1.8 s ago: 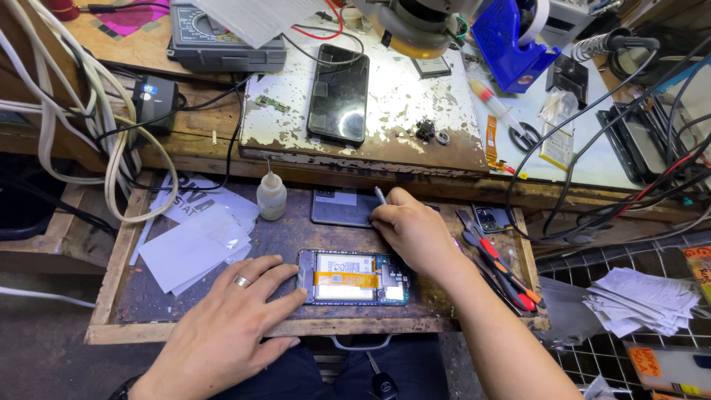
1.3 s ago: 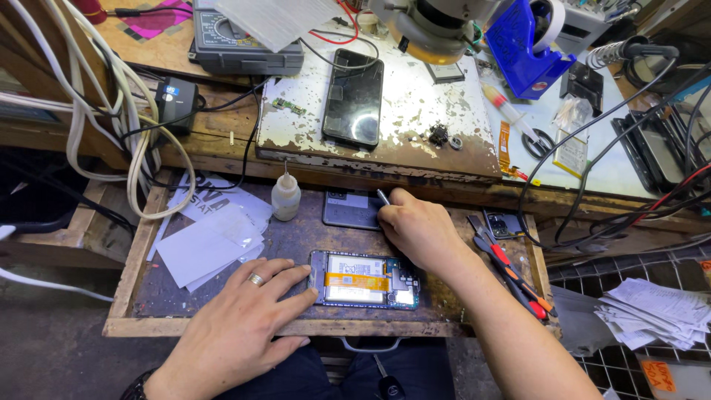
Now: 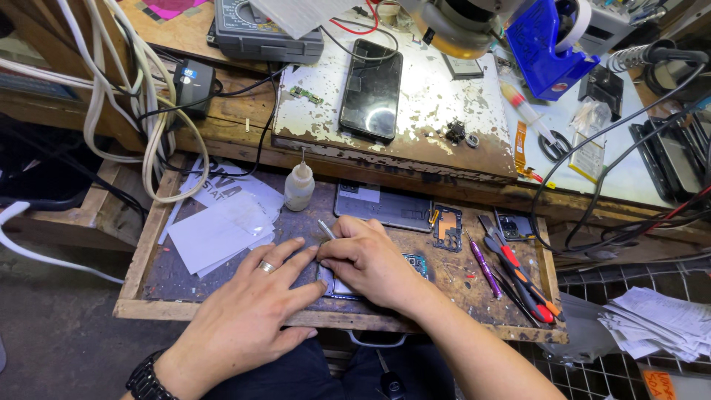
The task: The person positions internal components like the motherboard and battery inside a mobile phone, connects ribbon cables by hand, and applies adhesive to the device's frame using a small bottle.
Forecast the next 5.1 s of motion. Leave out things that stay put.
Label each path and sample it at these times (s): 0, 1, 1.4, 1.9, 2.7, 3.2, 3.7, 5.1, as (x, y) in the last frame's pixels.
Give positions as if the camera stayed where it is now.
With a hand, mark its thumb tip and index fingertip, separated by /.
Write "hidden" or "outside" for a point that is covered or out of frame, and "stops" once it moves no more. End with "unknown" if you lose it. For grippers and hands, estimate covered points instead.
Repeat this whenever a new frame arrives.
silver precision screwdriver: (329, 232) (337, 226) (364, 214) (312, 238) (344, 228) (370, 227) (397, 254) (357, 283)
left hand: (309, 336)/(323, 283) (308, 336)/(322, 284) (312, 334)/(324, 283) (314, 335)/(321, 292) (315, 336)/(319, 293) (324, 322)/(318, 299) (329, 302)/(323, 293) (338, 313)/(332, 306)
right hand: (326, 267)/(321, 258) (332, 258)/(325, 249) (357, 244)/(343, 228) (313, 267)/(316, 264) (334, 262)/(343, 254) (359, 255)/(362, 254) (386, 277)/(384, 283) (351, 305)/(339, 310)

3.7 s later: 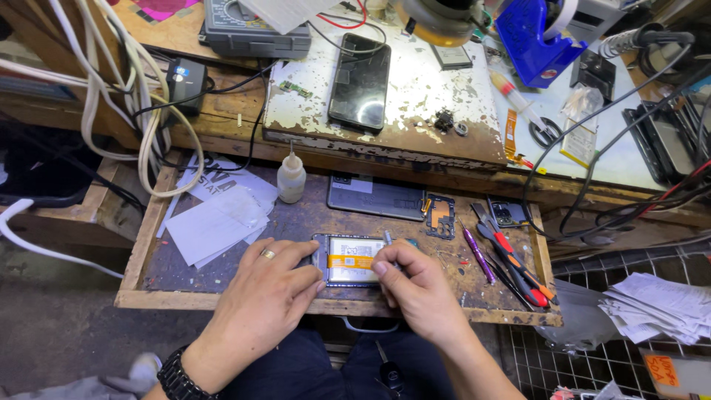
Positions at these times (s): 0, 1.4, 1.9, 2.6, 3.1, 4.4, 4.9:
silver precision screwdriver: (388, 241) (349, 271) (382, 252) (381, 257) (335, 228) (311, 256) (311, 261)
left hand: (320, 289)/(315, 281) (328, 299)/(321, 292) (318, 288)/(329, 292) (320, 290)/(322, 292) (303, 259)/(316, 247) (323, 313)/(312, 273) (324, 313)/(312, 275)
right hand: (378, 264)/(376, 270) (343, 292)/(332, 297) (378, 264)/(415, 209) (367, 272)/(399, 219) (330, 237)/(339, 199) (305, 245)/(321, 238) (312, 247)/(320, 241)

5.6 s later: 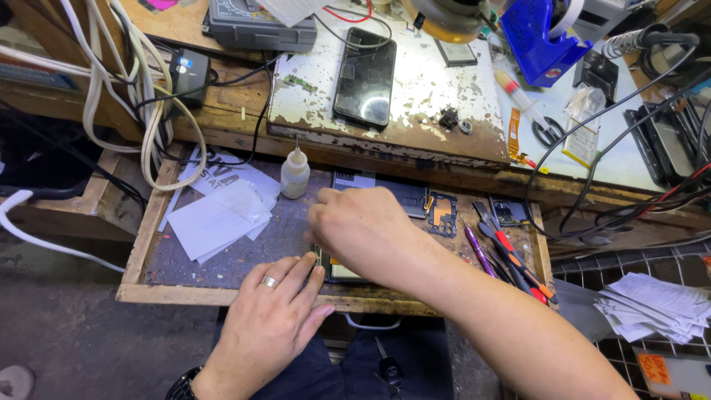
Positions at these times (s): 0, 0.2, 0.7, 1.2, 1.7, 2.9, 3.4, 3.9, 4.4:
silver precision screwdriver: (318, 251) (319, 253) (374, 198) (339, 225) (317, 236) (402, 181) (393, 178) (367, 228) (380, 245)
left hand: (328, 311)/(318, 270) (328, 312)/(318, 271) (328, 313)/(318, 270) (329, 315)/(321, 274) (330, 315)/(321, 272) (330, 314)/(320, 270) (330, 315)/(318, 275) (325, 281)/(320, 261) (316, 261)/(316, 265)
right hand: (311, 237)/(326, 229) (322, 244)/(333, 233) (369, 208)/(371, 191) (344, 233)/(346, 220) (324, 228)/(333, 220) (386, 206)/(385, 198) (379, 198)/(384, 197) (341, 262)/(338, 261) (375, 245)/(364, 204)

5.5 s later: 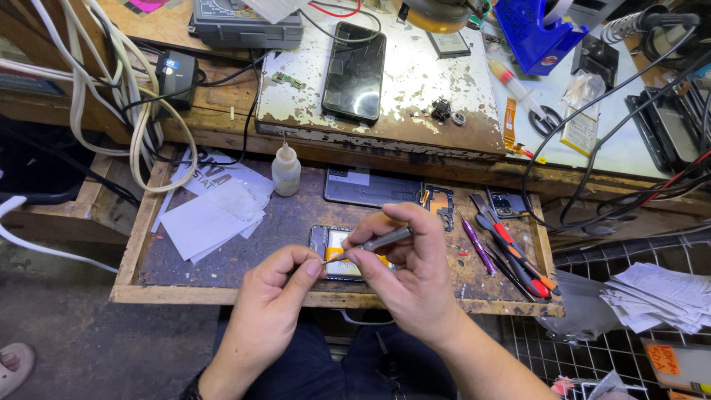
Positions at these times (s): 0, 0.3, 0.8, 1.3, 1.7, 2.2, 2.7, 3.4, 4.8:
silver precision screwdriver: (375, 242) (336, 234) (318, 246) (310, 264) (308, 261) (309, 263) (308, 261) hidden (341, 227)
left hand: (316, 265)/(322, 271) (297, 268)/(311, 250) (289, 280)/(308, 252) (320, 307)/(314, 274) (318, 304)/(312, 274) (319, 304)/(312, 274) (319, 302)/(312, 272) (316, 303)/(308, 269) (317, 265)/(314, 253)
right hand: (354, 260)/(383, 210) (323, 244)/(332, 211) (314, 256)/(316, 231) (300, 246)/(323, 240) (310, 253)/(317, 242) (315, 253)/(316, 242) (314, 252)/(312, 238) (400, 194)/(397, 184) (330, 249)/(319, 253)

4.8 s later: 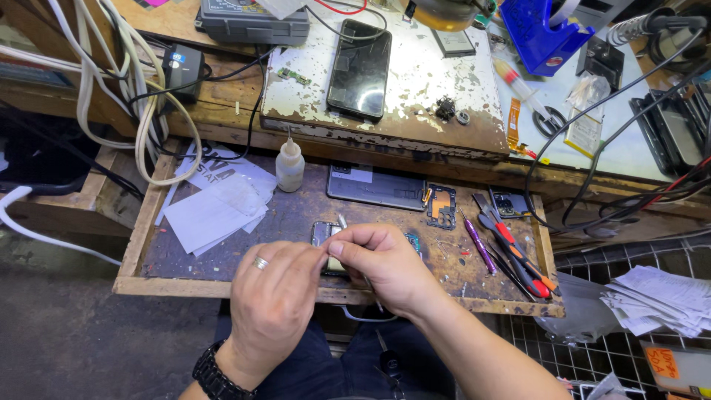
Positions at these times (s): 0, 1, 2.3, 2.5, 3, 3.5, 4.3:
silver precision screwdriver: (343, 224) (368, 240) hidden hidden hidden hidden hidden
left hand: (319, 261)/(317, 249) (306, 271)/(320, 277) (311, 297)/(309, 263) (316, 302)/(311, 259) (315, 304)/(309, 268) (317, 304)/(306, 272) (324, 313)/(317, 254)
right hand: (332, 246)/(321, 250) (349, 259)/(392, 197) (312, 273)/(328, 261) (306, 272)/(325, 263) (307, 293)/(311, 267) (311, 292)/(307, 266) (374, 198)/(375, 192)

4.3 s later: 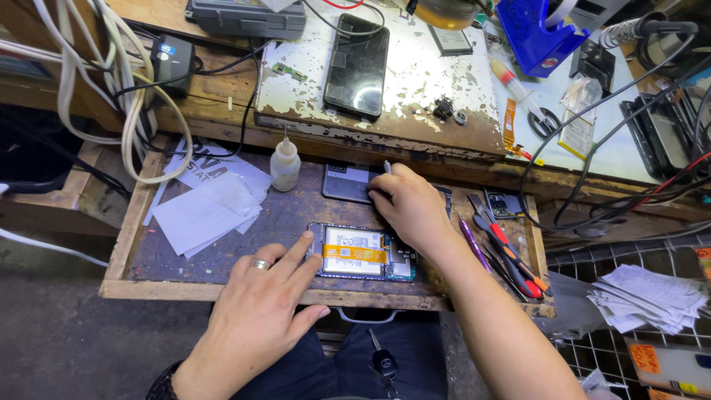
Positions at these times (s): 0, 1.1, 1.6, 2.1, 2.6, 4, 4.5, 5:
silver precision screwdriver: hidden (356, 214) (376, 223) (373, 224) (361, 224) (321, 228) stops
left hand: (324, 313)/(317, 254) (312, 238)/(320, 244) (318, 258)/(325, 261) (320, 259)/(327, 261) (319, 253)/(319, 250) (323, 284)/(311, 240) stops
right hand: (375, 197)/(376, 191) (334, 244)/(325, 230) (363, 239)/(401, 176) (362, 240)/(394, 181) (346, 241)/(369, 192) (340, 245)/(334, 226) (334, 240)/(337, 231) (338, 238)/(342, 230)

